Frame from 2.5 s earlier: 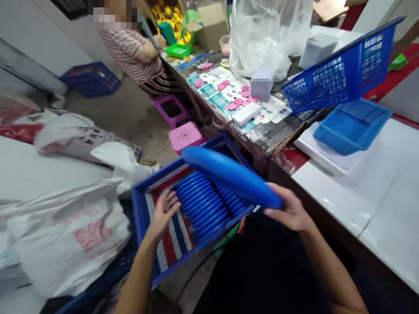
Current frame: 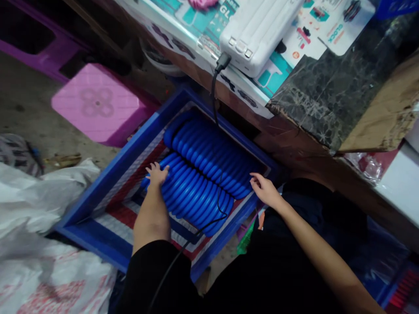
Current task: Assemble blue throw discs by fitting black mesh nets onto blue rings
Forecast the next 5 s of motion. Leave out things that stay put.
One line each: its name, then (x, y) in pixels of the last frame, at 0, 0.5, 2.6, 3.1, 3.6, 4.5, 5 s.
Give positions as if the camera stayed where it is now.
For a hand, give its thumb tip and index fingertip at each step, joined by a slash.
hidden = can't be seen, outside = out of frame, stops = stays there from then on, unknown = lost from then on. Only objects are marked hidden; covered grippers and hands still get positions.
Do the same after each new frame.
blue plastic ring: hidden hidden hidden hidden hidden (377, 278) outside
left hand: (168, 165)/(156, 162) (207, 210)/(205, 206) outside/(418, 211) (413, 203)/(417, 203) (415, 202)/(415, 201) outside unknown
right hand: (252, 183)/(247, 176) (247, 188)/(242, 183) unknown

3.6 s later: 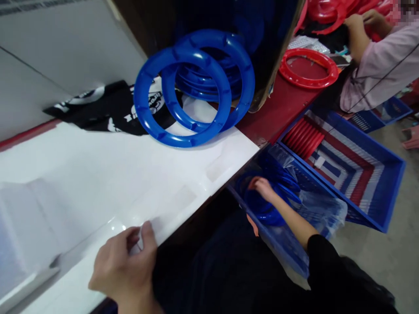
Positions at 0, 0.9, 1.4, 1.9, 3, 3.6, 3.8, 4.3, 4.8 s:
blue plastic ring: hidden (279, 179) (226, 228) (148, 210) (135, 202) (135, 208) (131, 216) (151, 205) (153, 206)
black Throw Ball mesh net: (131, 112) (131, 112) (131, 112) (131, 112) (131, 105) (142, 111) (136, 120) (172, 190) (178, 188)
left hand: (140, 230)/(138, 231) (251, 263)/(251, 243) unknown
right hand: (245, 185)/(246, 183) (272, 186)/(274, 185) (261, 187)/(254, 188) (127, 154)/(141, 152) (142, 92)/(141, 95) (121, 70)/(127, 69) (92, 94)/(102, 94) (126, 207)/(128, 205) (142, 176)/(135, 172)

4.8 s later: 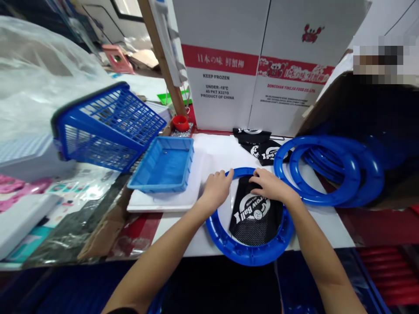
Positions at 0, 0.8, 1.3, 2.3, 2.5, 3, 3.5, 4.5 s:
blue plastic ring: (249, 215) (248, 205) (254, 227) (249, 218) stops
black Throw Ball mesh net: (255, 212) (254, 200) (259, 205) (248, 194) (259, 190) (239, 217) (249, 204) (242, 214)
left hand: (227, 180)/(229, 169) (224, 181)/(224, 173) (238, 184)/(251, 173) (249, 183)/(248, 174) (253, 194)/(251, 170) (245, 213)/(252, 200) (246, 187)/(238, 179) (246, 200)/(240, 202)
right hand: (251, 189)/(249, 184) (273, 185)/(269, 189) (265, 187)/(262, 190) (254, 173)/(257, 168) (266, 178)/(269, 171) (260, 202)/(257, 208) (277, 215)/(274, 216) (249, 194)/(246, 193)

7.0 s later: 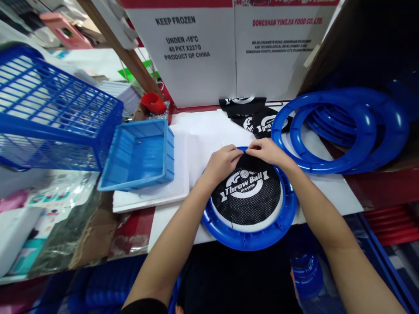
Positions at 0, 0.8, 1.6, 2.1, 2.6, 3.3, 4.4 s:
left hand: (239, 155)/(243, 156) (239, 155)/(243, 154) (239, 154)/(243, 154) (238, 154)/(243, 154) (238, 155)/(243, 154) (247, 201)/(252, 188) (249, 229)/(255, 231)
right hand: (246, 151)/(248, 156) (246, 151)/(249, 155) (247, 152)/(250, 155) (246, 150)/(250, 155) (247, 152)/(250, 155) (266, 174)/(261, 175) (266, 221)/(255, 225)

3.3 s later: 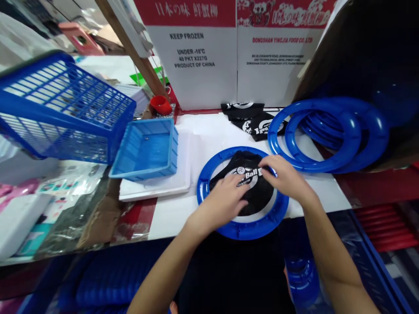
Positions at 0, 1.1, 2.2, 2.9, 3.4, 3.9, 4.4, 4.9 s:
black Throw Ball mesh net: (244, 182) (237, 188) (237, 188) (236, 189) (235, 189) (240, 194) (234, 192) (236, 191)
left hand: (243, 197)/(249, 185) (243, 219)/(249, 221) (237, 225)/(242, 228) (234, 226)/(243, 228) (220, 192)/(216, 186) (220, 193)/(214, 186) (202, 187)/(196, 183) (202, 191)/(202, 187)
right hand: (261, 171)/(257, 172) (260, 213)/(249, 216) (255, 223)/(248, 228) (256, 224)/(249, 229) (237, 194)/(231, 199) (214, 180)/(215, 184) (206, 182)/(200, 182) (201, 183)/(204, 185)

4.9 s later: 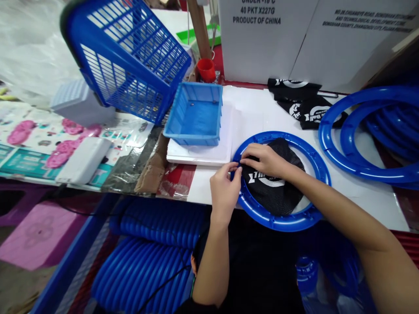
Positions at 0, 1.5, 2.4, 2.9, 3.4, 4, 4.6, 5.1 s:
blue plastic ring: (282, 181) (276, 181) (273, 208) (276, 209) (275, 209) (274, 210) (282, 206) (282, 206)
black Throw Ball mesh net: (275, 177) (272, 176) (273, 203) (276, 204) (275, 202) (274, 202) (283, 198) (283, 200)
left hand: (239, 168)/(239, 165) (244, 175)/(242, 173) (288, 172)/(289, 168) (287, 164)/(286, 166) (283, 159)/(285, 163) (281, 158)/(287, 164) (271, 168)/(270, 165) (270, 170)/(268, 166)
right hand: (240, 160)/(242, 163) (297, 169)/(299, 170) (294, 172)/(290, 174) (294, 162)/(291, 162) (292, 159)/(287, 160) (292, 158)/(286, 159) (309, 165)/(295, 162) (288, 169)/(290, 168)

